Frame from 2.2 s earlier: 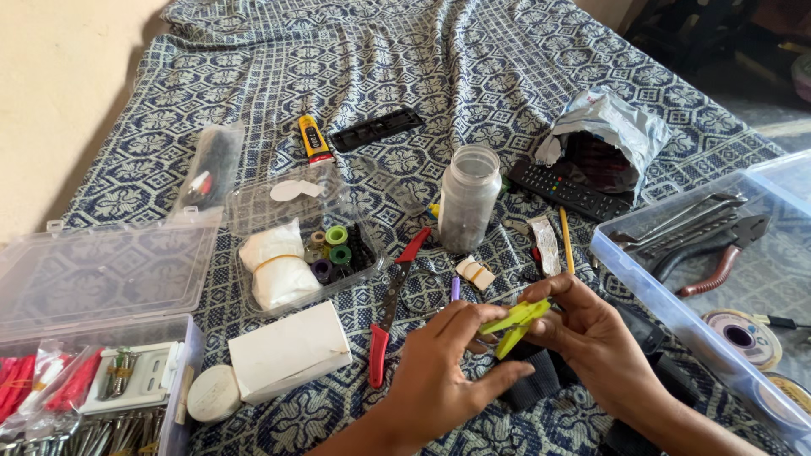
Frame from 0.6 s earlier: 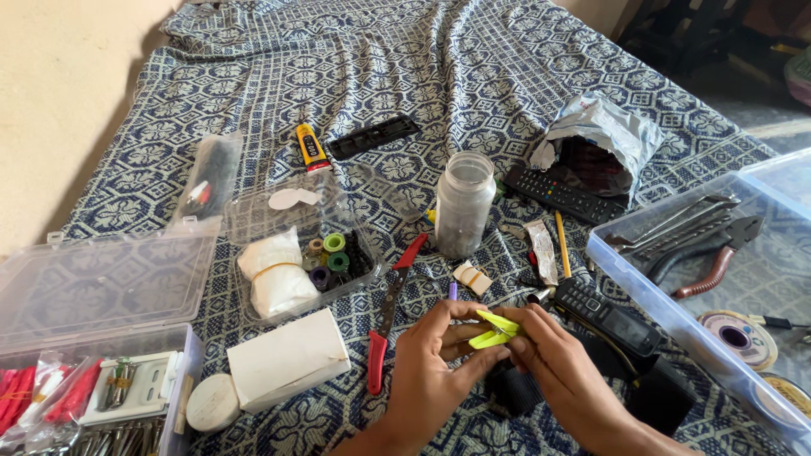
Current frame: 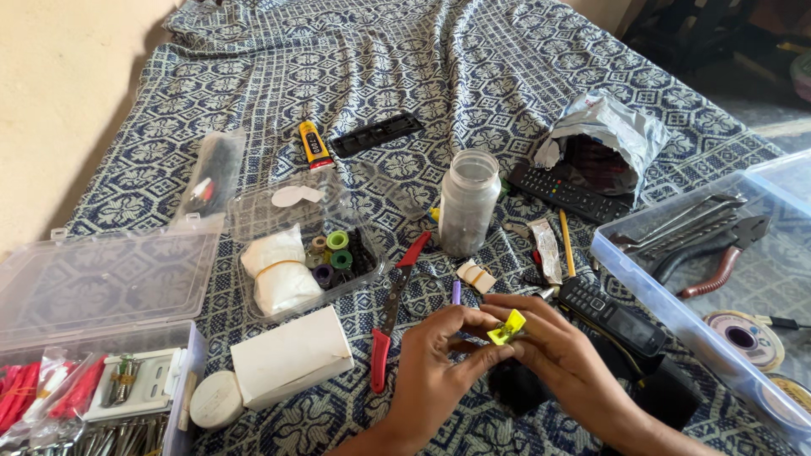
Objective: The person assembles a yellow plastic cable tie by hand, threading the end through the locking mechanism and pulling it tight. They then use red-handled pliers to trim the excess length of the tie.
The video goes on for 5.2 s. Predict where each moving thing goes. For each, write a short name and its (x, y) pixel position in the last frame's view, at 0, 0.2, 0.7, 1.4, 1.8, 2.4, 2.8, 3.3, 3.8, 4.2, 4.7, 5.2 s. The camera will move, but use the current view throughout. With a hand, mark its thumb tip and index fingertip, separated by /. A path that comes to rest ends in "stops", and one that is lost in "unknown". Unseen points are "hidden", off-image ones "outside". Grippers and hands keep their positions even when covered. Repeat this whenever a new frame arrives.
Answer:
yellow plastic clothespin: (507, 328) (515, 331) (520, 334) (517, 321) (520, 323) (514, 323) (518, 323) (524, 326) (528, 329) (524, 332) (527, 325) (526, 354)
left hand: (511, 346)/(502, 326) (514, 352)/(501, 327) (514, 359)/(502, 325) (500, 338)/(497, 322) (503, 346)/(500, 325) (499, 343)/(491, 323) (501, 341)/(497, 326) (499, 346)/(496, 336) (500, 346)/(497, 342) (496, 342)/(493, 344) (491, 330)/(488, 331) (492, 351)/(488, 341)
right hand: (508, 343)/(490, 308) (512, 347)/(494, 318) (524, 339)/(512, 321) (516, 346)/(505, 311) (514, 349)/(505, 314) (522, 338)/(504, 310) (518, 334)/(505, 318) (520, 342)/(510, 322) (518, 348)/(516, 328) (518, 348)/(513, 329) (530, 335)/(519, 319) (520, 344)/(505, 349)

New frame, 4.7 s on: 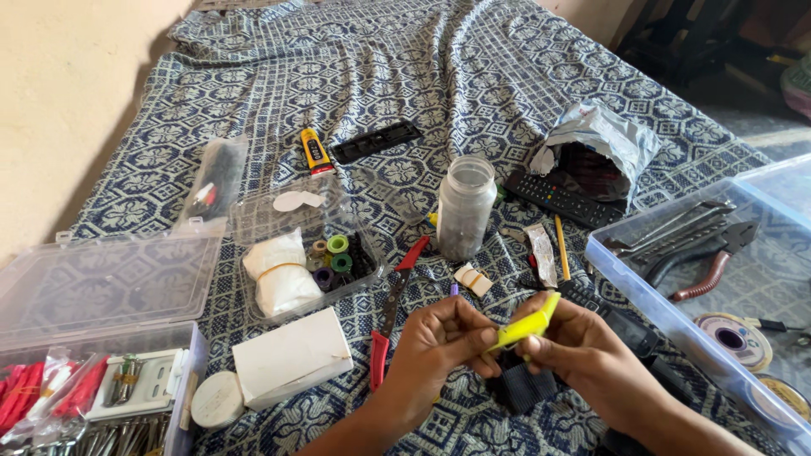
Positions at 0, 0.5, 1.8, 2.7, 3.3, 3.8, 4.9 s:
yellow plastic clothespin: (525, 327) (524, 355) (530, 392) (528, 333) (509, 313) (508, 320) (506, 327)
left hand: (490, 331)/(487, 332) (491, 352)/(487, 343) (503, 399)/(510, 394) (508, 368)/(507, 343) (480, 329)/(481, 316) (486, 337)/(493, 321) (487, 342)/(489, 327)
right hand: (528, 336)/(517, 322) (518, 346)/(504, 351) (518, 375)/(522, 365) (529, 336)/(514, 326) (549, 310)/(514, 305) (528, 328)/(517, 312) (520, 352)/(511, 330)

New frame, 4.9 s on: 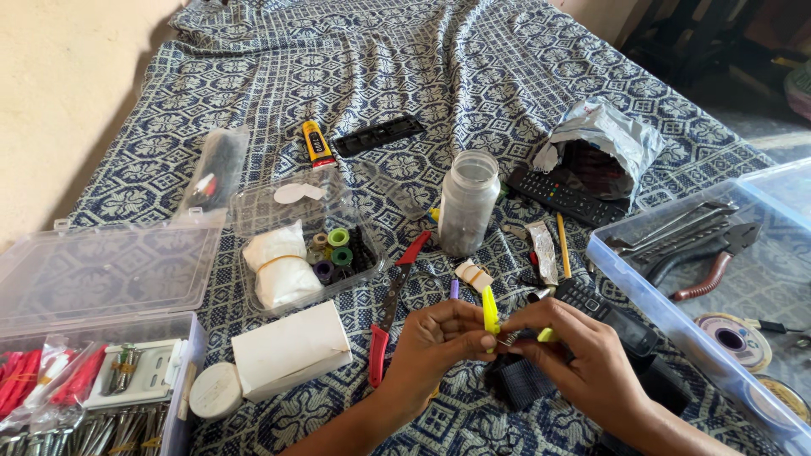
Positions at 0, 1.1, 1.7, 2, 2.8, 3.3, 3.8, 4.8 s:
yellow plastic clothespin: (507, 322) (507, 323) (503, 325) (503, 325) (521, 335) (542, 340) (523, 335) (523, 334)
left hand: (487, 336)/(490, 322) (485, 338)/(493, 324) (479, 329)/(483, 313) (482, 333)/(484, 316) (498, 350)/(500, 336) (513, 365)/(525, 353) (499, 345)/(496, 331) (483, 337)/(500, 317)
right hand: (520, 346)/(512, 324) (520, 347)/(509, 319) (509, 366)/(506, 330) (506, 368)/(503, 336) (514, 340)/(514, 337) (527, 315)/(525, 325) (511, 343)/(514, 335) (510, 323)/(515, 336)

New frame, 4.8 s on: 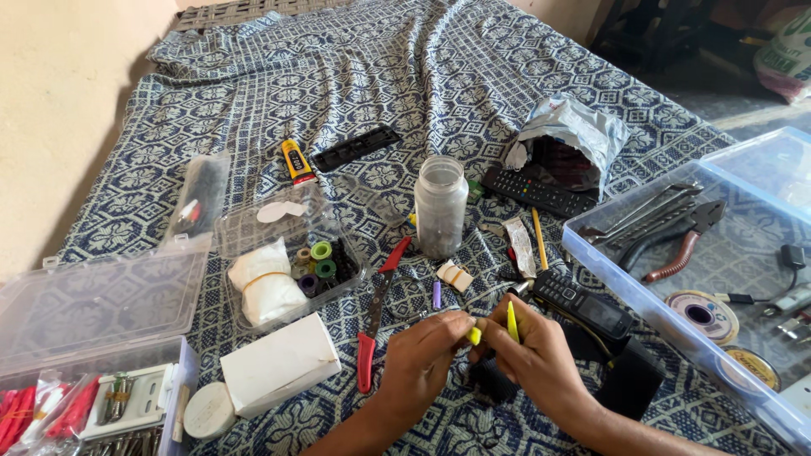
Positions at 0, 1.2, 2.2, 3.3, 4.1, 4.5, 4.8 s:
yellow plastic clothespin: (494, 329) (493, 330) (494, 308) (482, 326) (478, 302) (471, 311) (467, 317)
left hand: (456, 336)/(468, 315) (460, 345)/(490, 329) (460, 327)/(470, 301) (467, 337)/(468, 298) (443, 315)/(445, 294) (452, 321)/(442, 295) (453, 323)/(441, 298)
right hand: (483, 320)/(489, 332) (478, 328)/(487, 344) (491, 315)/(480, 301) (479, 331)/(480, 327) (508, 303)/(484, 275) (503, 312)/(479, 302) (491, 322)/(475, 311)

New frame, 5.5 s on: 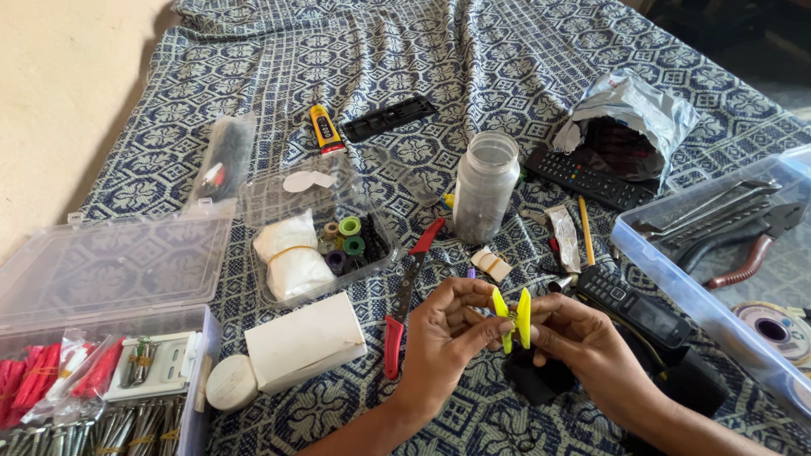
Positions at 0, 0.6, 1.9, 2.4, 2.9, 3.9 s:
yellow plastic clothespin: (513, 319) (513, 325) (523, 341) (514, 353) (519, 340) (518, 306)
left hand: (504, 321)/(495, 295) (504, 321)/(501, 297) (513, 357)/(525, 319) (519, 366)/(514, 340) (515, 355)/(516, 323) (526, 328)/(510, 271)
right hand: (531, 330)/(519, 319) (532, 338)/(520, 311) (527, 352)/(511, 314) (533, 346)/(533, 333) (534, 337)/(532, 325) (550, 353)/(543, 343)

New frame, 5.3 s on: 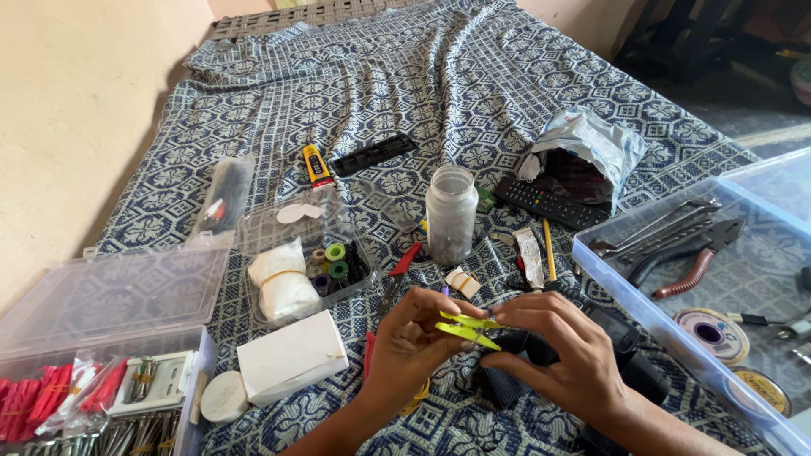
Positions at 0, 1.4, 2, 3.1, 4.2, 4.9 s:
yellow plastic clothespin: (469, 329) (478, 338) (480, 334) (476, 339) (495, 345) (575, 328)
left hand: (464, 337)/(454, 312) (456, 333)/(463, 331) (461, 335)/(463, 330) (478, 342)/(474, 336) (479, 346)/(476, 341) (558, 330)/(552, 325)
right hand: (488, 362)/(504, 318) (496, 353)/(498, 325) (504, 358)/(488, 340) (511, 341)/(497, 334) (545, 298)/(540, 292) (633, 347)/(631, 338)

